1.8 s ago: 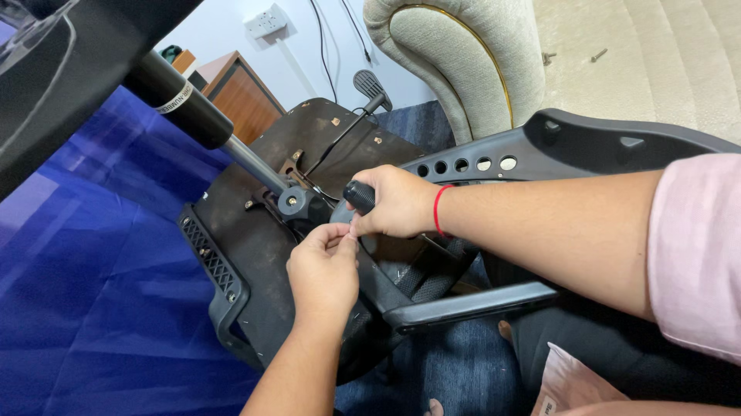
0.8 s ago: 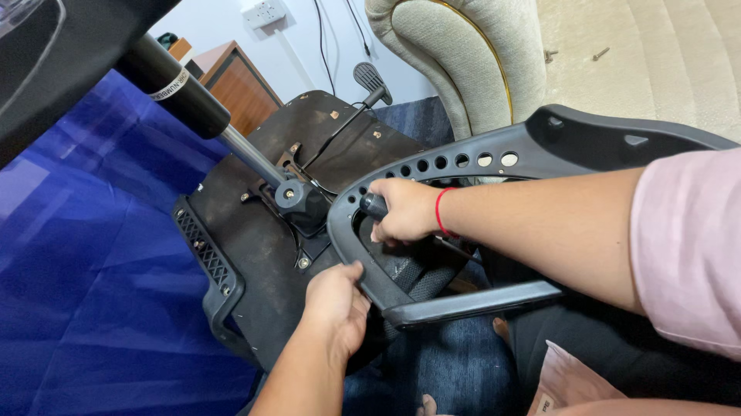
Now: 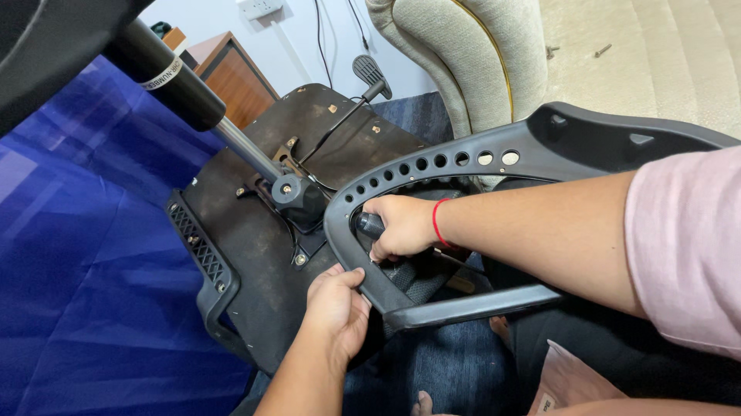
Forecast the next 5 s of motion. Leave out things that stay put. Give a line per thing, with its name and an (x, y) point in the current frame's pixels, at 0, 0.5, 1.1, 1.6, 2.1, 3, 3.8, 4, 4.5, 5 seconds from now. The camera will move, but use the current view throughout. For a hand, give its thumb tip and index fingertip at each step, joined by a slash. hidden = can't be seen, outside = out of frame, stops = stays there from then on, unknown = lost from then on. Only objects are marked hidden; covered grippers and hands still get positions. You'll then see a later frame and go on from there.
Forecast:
black-handled screwdriver: (372, 225) (366, 230) (371, 228) (372, 225) (360, 165) (346, 161) (339, 171) (335, 182) (324, 208) (329, 189)
dark plastic chair armrest with holes: (474, 159) (473, 159) (473, 158) (474, 157) (475, 158) (472, 157) (471, 156) (470, 156) (469, 151) (480, 133)
left hand: (361, 266)/(369, 250) (362, 267)/(370, 250) (363, 263)/(367, 249) (376, 272)/(383, 266) (375, 272)/(383, 266) (372, 271)/(382, 264) (366, 265)/(380, 262) stops
right hand: (373, 260)/(364, 238) (369, 264)/(369, 247) (369, 261)/(371, 248) (370, 259)/(370, 246) (364, 186)/(345, 138) (341, 183)/(336, 107) (335, 156)/(317, 120) (327, 178)/(313, 150) (310, 205)/(291, 186) (308, 166)/(296, 155)

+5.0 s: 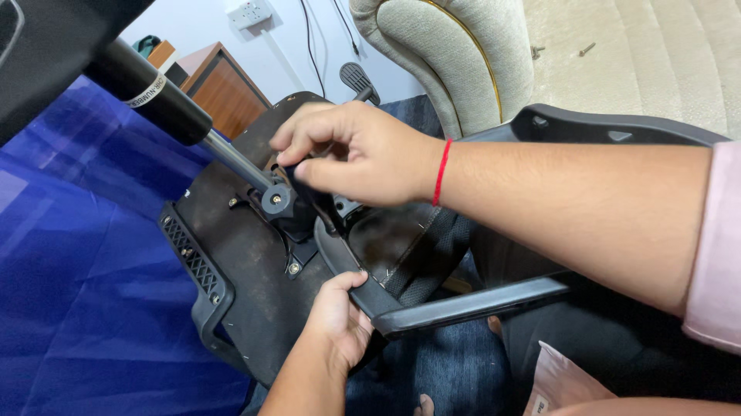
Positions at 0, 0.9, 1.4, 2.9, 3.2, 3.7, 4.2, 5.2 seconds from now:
black-handled screwdriver: (320, 201) (318, 212) (322, 212) (308, 191) (314, 208) (313, 205) (318, 199) (320, 209)
dark plastic chair armrest with holes: (472, 138) (484, 133) (489, 131) (464, 149) (473, 135) (485, 129) (490, 124) (483, 131)
left hand: (362, 273)/(377, 268) (363, 271)/(379, 268) (365, 273)/(382, 268) (337, 263)/(367, 251) (332, 260)/(365, 255) (332, 257)/(363, 250) (334, 259)/(368, 250) (335, 260)/(371, 251)
right hand: (297, 179)/(285, 168) (288, 184)/(288, 179) (299, 203)/(307, 177) (273, 204)/(282, 174) (280, 182)/(273, 166) (294, 181)/(278, 174) (294, 185)/(300, 164) (287, 191)/(294, 175)

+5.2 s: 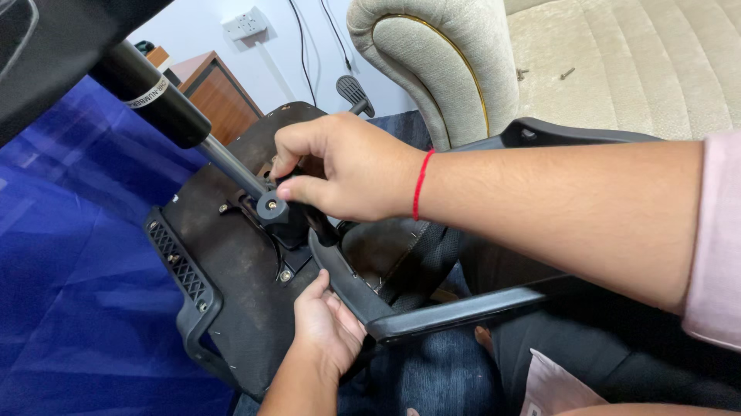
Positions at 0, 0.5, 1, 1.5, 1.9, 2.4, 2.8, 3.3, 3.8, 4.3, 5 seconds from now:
black-handled screwdriver: (314, 216) (309, 218) (311, 208) (310, 214) (316, 213) (295, 180) (328, 155) (374, 171) (384, 171) (384, 178) (380, 184)
dark plastic chair armrest with holes: (471, 146) (472, 146) (479, 140) (479, 139) (477, 143) (471, 151) (458, 160) (453, 173) stops
left hand: (324, 269)/(360, 260) (322, 269)/(356, 262) (323, 270)/(361, 261) (322, 269)/(359, 262) (324, 269)/(359, 261) (323, 269)/(361, 261) (321, 267)/(356, 268) (259, 283)/(257, 279) (269, 272)/(270, 262) (269, 270)/(270, 257) (256, 269)/(251, 272)
right hand: (282, 197)/(288, 181) (281, 204)/(284, 182) (292, 185)/(286, 175) (283, 196)/(289, 177) (269, 199)/(288, 165) (261, 204)/(279, 156) (311, 171)/(313, 156) (362, 188)/(366, 186) (374, 189)/(378, 188) (375, 197)/(381, 198) (373, 207)/(375, 201)

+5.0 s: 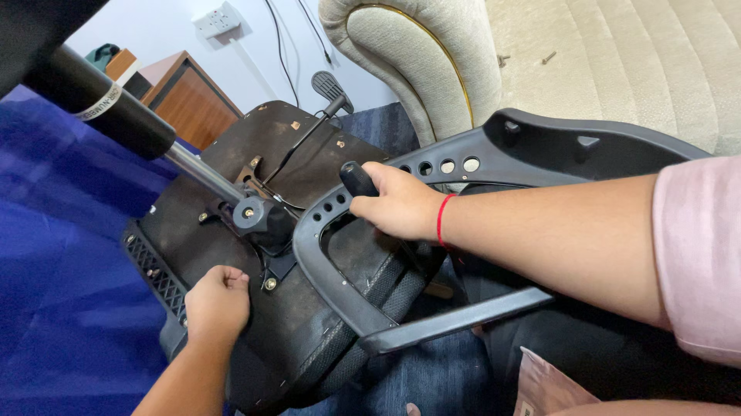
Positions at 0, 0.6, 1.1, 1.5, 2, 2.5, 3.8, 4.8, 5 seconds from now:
black-handled screwdriver: (360, 184) (339, 206) (340, 205) (348, 200) (332, 162) (328, 201) (353, 151) (369, 143) (367, 143)
dark plastic chair armrest with holes: (437, 168) (437, 168) (437, 168) (431, 170) (437, 137) (423, 74) (420, 90) stops
small metal screw: (344, 283) (342, 283) (341, 283) (340, 283) (319, 234) (277, 190) (287, 210) stops
small metal screw: hidden (323, 238) (332, 246) (331, 246) (330, 247) (328, 247) (339, 263) stops
left hand: (244, 277)/(239, 280) (323, 241)/(323, 240) (334, 248)/(328, 249) (321, 282)/(319, 294) (333, 265)/(339, 256) (299, 233)/(296, 211) (315, 249)/(308, 232) stops
right hand: (354, 207)/(356, 201) (326, 243)/(333, 227) (334, 243)/(336, 226) (337, 234)/(343, 221) (321, 203)/(326, 185) (328, 242)/(318, 225) (352, 178)/(341, 125) (363, 173)/(390, 62) (361, 178)/(386, 64)

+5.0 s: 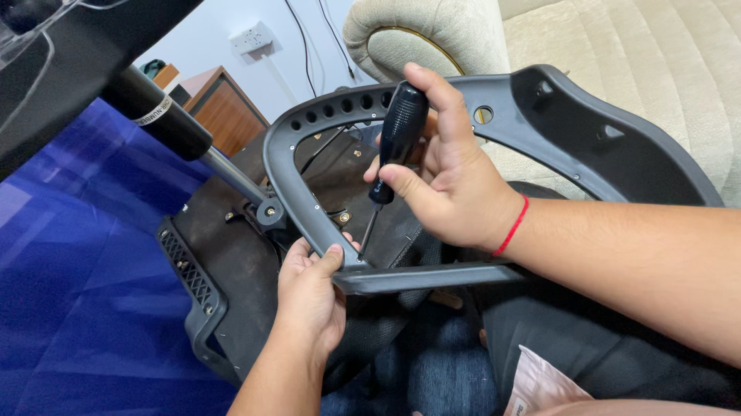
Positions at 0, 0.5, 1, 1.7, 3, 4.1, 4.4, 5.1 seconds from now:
black-handled screwdriver: (395, 148) (326, 205) (299, 233) (276, 262) (277, 275) (277, 269) (283, 277) (262, 263)
dark plastic chair armrest with holes: (446, 98) (442, 108) (442, 111) (443, 114) (430, 119) (422, 127) (425, 126) (427, 123)
left hand: (338, 244)/(333, 229) (342, 253)/(341, 238) (328, 273)/(326, 258) (317, 281)/(317, 271) (319, 284)/(321, 275) (312, 281)/(315, 267) (311, 281)/(315, 267) (315, 287)/(310, 271)
right hand: (387, 180)/(417, 78) (336, 198)/(300, 167) (283, 213)/(250, 201) (260, 238)/(229, 235) (251, 257)/(234, 253) (244, 299)/(261, 251) (243, 289)/(261, 246) (257, 275)/(230, 245)

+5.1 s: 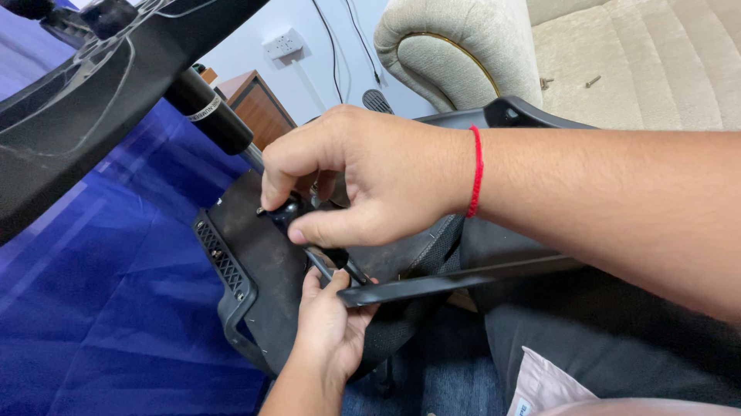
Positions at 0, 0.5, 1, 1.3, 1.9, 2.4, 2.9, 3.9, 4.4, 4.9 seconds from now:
black-handled screwdriver: (303, 226) (319, 196) (325, 207) (318, 212) (309, 213) (327, 196) (330, 184) (325, 203) (312, 223) (305, 231)
dark plastic chair armrest with holes: (449, 120) (466, 124) (462, 125) (459, 125) (453, 126) (462, 125) (471, 124) (464, 124) (455, 125) (452, 122)
left hand: (339, 269)/(334, 255) (339, 264)/(336, 254) (337, 259)/(336, 255) (338, 259)/(337, 253) (339, 259)/(338, 254) (356, 267)/(338, 253) (361, 271)/(338, 252) (359, 268)/(338, 253) (341, 269)/(353, 268) (339, 274)/(348, 270)
right hand: (299, 236)/(279, 210) (322, 194)/(300, 156) (323, 201)/(304, 168) (327, 208)/(294, 180) (314, 210)/(278, 176) (330, 180)/(307, 141) (326, 164)/(307, 122) (331, 194)/(297, 163) (322, 244)/(299, 206) (288, 250)/(286, 221)

